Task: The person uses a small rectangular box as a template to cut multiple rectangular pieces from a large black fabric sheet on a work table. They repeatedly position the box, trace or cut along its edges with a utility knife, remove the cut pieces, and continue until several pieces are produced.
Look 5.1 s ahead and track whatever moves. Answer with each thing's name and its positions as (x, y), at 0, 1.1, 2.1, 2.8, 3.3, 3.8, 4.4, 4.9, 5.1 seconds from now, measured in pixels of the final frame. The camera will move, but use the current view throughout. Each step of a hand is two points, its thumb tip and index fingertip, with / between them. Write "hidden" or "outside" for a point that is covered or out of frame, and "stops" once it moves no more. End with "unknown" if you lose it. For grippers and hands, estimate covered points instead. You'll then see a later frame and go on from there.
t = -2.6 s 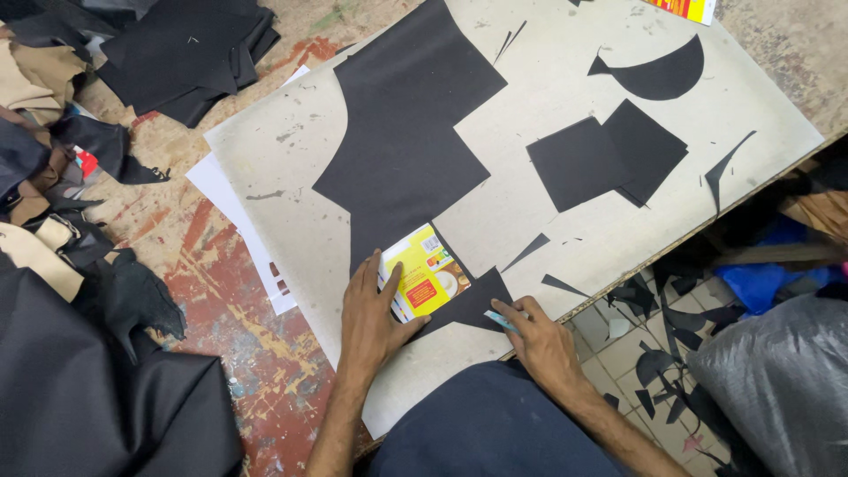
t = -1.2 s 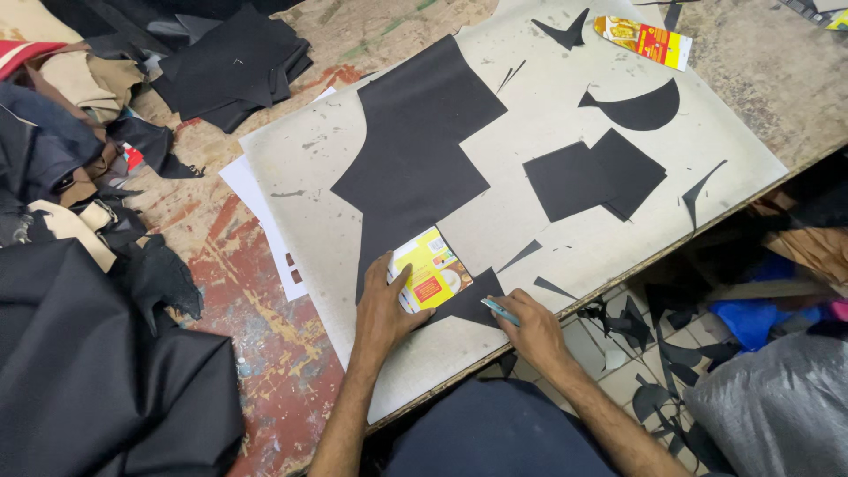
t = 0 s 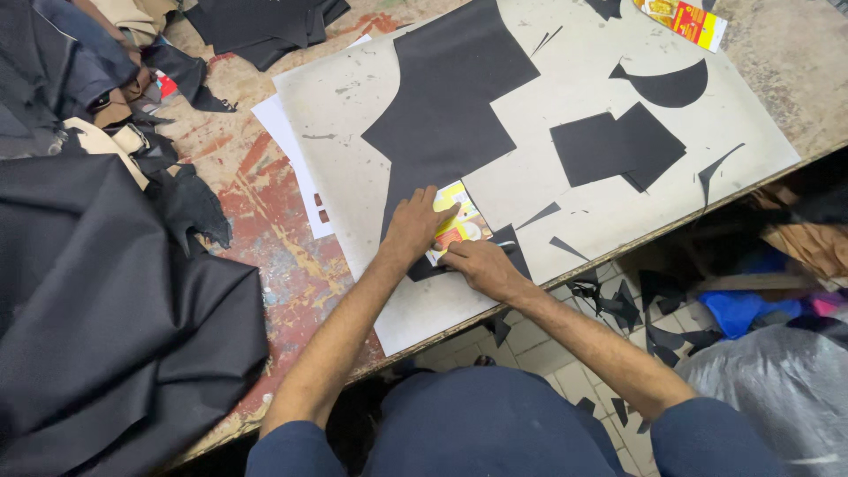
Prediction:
yellow rectangular cardboard template: (457, 223) (454, 220) (457, 224) (458, 215) (466, 218) (452, 219) (455, 228) (449, 196) (418, 145)
light blue utility knife: (501, 245) (583, 224) (460, 165) (579, 175) (421, 226) (450, 291) (529, 209) stops
left hand: (435, 247)/(458, 207) (439, 238)/(467, 213) (449, 248)/(467, 214) (449, 234)/(461, 216) (414, 206)/(448, 196) (440, 200)/(437, 196) (449, 255)/(435, 199) (434, 188)/(428, 180) (408, 160)/(403, 152)
right hand: (455, 265)/(447, 262) (541, 231)/(529, 222) (423, 195)/(416, 193) (528, 168)/(521, 160) (411, 228)/(408, 210) (444, 300)/(440, 278) (492, 229)/(491, 209) (480, 223)/(493, 222) (458, 230)/(476, 229)

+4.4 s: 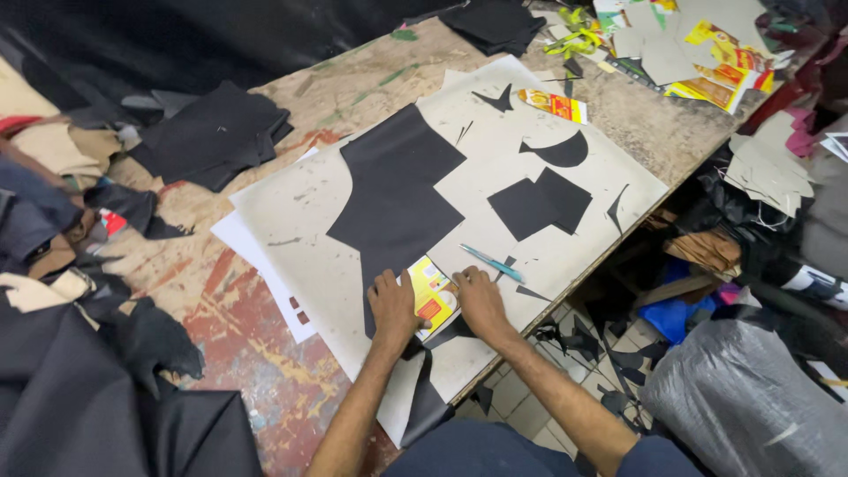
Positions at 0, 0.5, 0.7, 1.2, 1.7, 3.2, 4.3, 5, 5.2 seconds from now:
yellow rectangular cardboard template: (428, 297) (414, 269) (376, 229) (379, 222) (366, 229) (348, 260) (389, 232) (368, 218) (474, 188)
black rectangular fabric piece: hidden (406, 322) (403, 311) (448, 269) (512, 215) (559, 198) (388, 192) (224, 116) (224, 116)
left hand: (429, 323)/(404, 274) (400, 264)/(392, 258) (369, 243)/(362, 237) (370, 244)/(359, 239) (359, 249)/(349, 247) (345, 284)/(329, 281) (380, 244)/(366, 238) (361, 237)/(352, 234) (467, 214)/(460, 206)
right hand: (461, 290)/(455, 272) (450, 287)/(460, 284) (431, 297)/(447, 293) (466, 260)/(471, 247) (527, 213)/(543, 187) (533, 108)/(531, 102) (401, 161)/(381, 147) (475, 202)/(464, 196) (554, 197)/(541, 188)

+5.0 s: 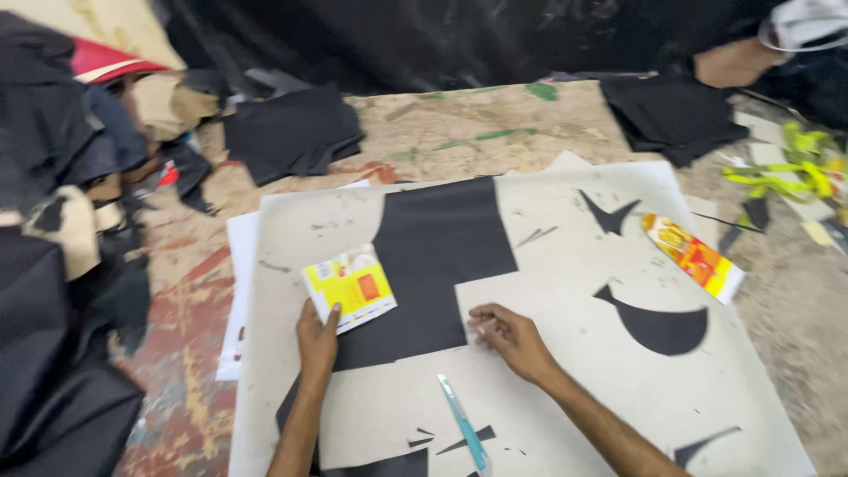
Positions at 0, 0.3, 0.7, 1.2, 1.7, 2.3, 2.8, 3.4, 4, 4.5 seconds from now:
yellow rectangular cardboard template: (350, 289) (477, 312) (716, 339) (801, 281) stops
arch-shaped printed cardboard template: (693, 257) (693, 257) (693, 257) (680, 246) (562, 279) (373, 331) (393, 346) (368, 340) (371, 338) (375, 339)
left hand: (336, 305)/(332, 296) (460, 339)/(458, 324) (551, 426)/(552, 393) (468, 470)/(471, 449) (430, 441)/(435, 423) (354, 405)/(331, 377) (353, 356)/(342, 339) (320, 373)/(321, 357) (326, 369)/(326, 357) (334, 368)/(334, 355)
right hand: (476, 330)/(470, 313) (582, 377)/(577, 352) (743, 364)/(752, 352) (678, 277)/(712, 244) unknown

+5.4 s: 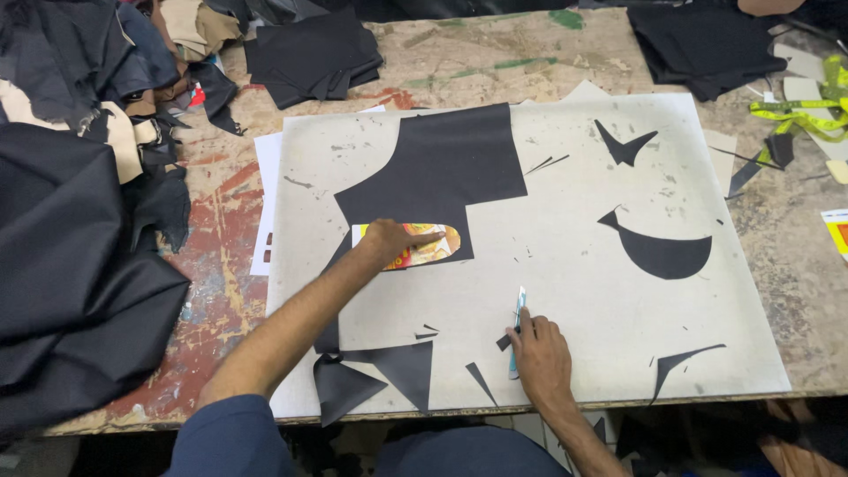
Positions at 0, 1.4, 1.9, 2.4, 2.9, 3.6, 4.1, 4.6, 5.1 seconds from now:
light blue utility knife: (518, 331) (360, 244) (361, 313) (496, 284) (416, 213) (415, 208) (498, 221) (491, 241) (473, 258)
arch-shaped printed cardboard template: (408, 245) (439, 246) (422, 250) (411, 251) (404, 243) (405, 239) (409, 241) (416, 248) (420, 242)
left hand: (397, 251)/(440, 238) (448, 234)/(431, 235) (384, 248)/(451, 237) (391, 257)/(432, 232) (414, 263)/(403, 241) (413, 262)/(395, 250) (406, 261)/(426, 226) (404, 263)/(457, 231) (410, 251)/(466, 224)
right hand: (508, 336)/(523, 311) (358, 242)/(364, 231) (359, 327)/(362, 311) (494, 286)/(496, 272) (380, 224)/(372, 215) (371, 224)/(363, 214) (461, 228)/(450, 221) (489, 244)/(477, 232) (470, 258)/(477, 247)

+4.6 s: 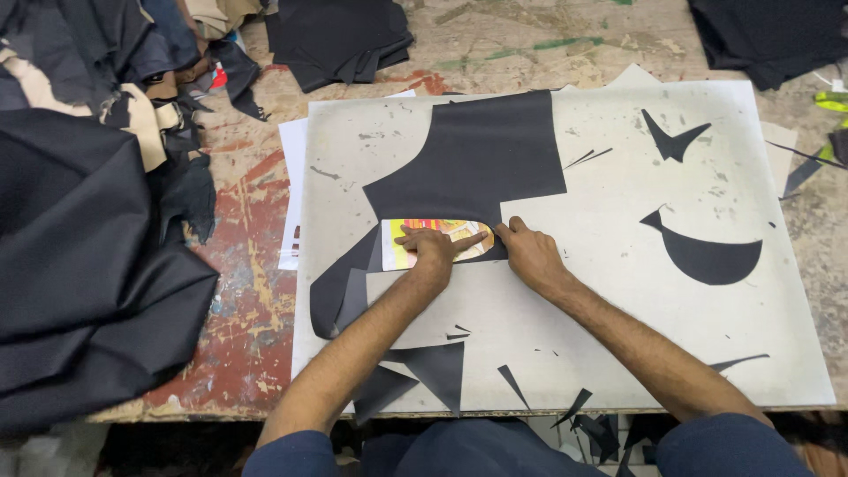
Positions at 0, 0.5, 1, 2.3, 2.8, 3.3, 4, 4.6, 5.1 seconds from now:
light blue utility knife: (517, 238) (499, 257) (475, 268) (492, 278) (497, 258) (491, 248) (512, 240) (467, 230) (499, 280)
arch-shaped printed cardboard template: (437, 242) (447, 239) (452, 235) (454, 240) (452, 246) (445, 235) (431, 228) (381, 191) (384, 191)
large black fabric sheet: (470, 162) (470, 162) (470, 162) (470, 162) (470, 162) (470, 162) (470, 162) (470, 162) (484, 175)
arch-shaped black fabric piece: hidden hidden hidden hidden hidden hidden (442, 245) (442, 245) (429, 263)
left hand: (425, 257)/(481, 226) (431, 245)/(490, 219) (425, 242)/(493, 231) (439, 262)/(447, 219) (435, 267)/(448, 223) (428, 247)/(445, 215) (413, 221)/(417, 200) (379, 193)/(390, 179) (379, 198)/(395, 180)
right hand: (515, 241)/(502, 228) (494, 256)/(502, 244) (477, 246)/(491, 241) (482, 271)/(495, 264) (490, 262)/(497, 243) (449, 266)/(438, 260) (509, 253)/(506, 242) (462, 244)/(478, 218) (486, 271)/(466, 262)

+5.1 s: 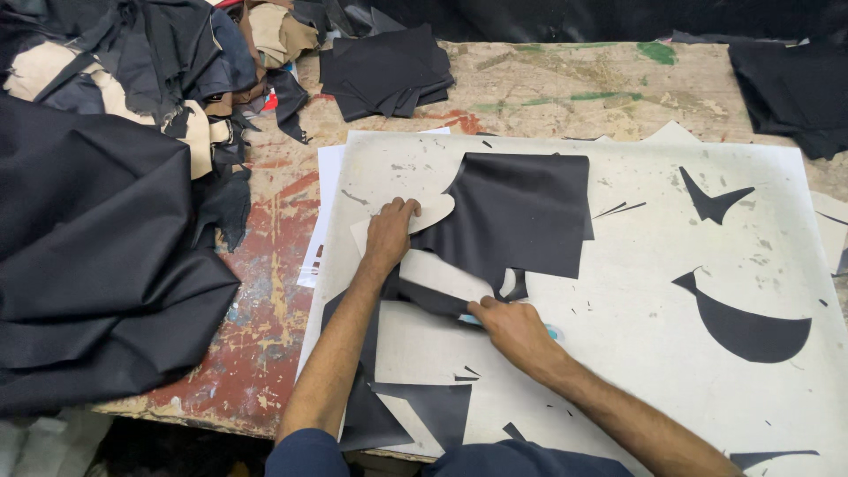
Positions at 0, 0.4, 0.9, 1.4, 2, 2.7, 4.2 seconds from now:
light blue utility knife: (510, 326) (531, 406) (718, 304) (582, 172) (580, 147) (563, 159) (536, 275)
arch-shaped printed cardboard template: (404, 223) (403, 221) (363, 204) (318, 183) stops
large black fabric sheet: (504, 216) (503, 216) (503, 216) (502, 213) (498, 201) stops
arch-shaped black fabric piece: (437, 299) (478, 432) (695, 342) (708, 329) stops
left hand: (397, 229)/(415, 213) (399, 231)/(417, 212) (379, 197)/(388, 173) (401, 230)/(389, 208) (406, 212)/(398, 208) (403, 212)/(398, 210) (401, 228)/(392, 229)
right hand: (497, 315)/(477, 303) (536, 405)/(522, 403) (692, 309)/(709, 291) (572, 176)/(594, 150) (570, 155)/(585, 131) (557, 174)/(564, 155) (527, 280)/(535, 284)

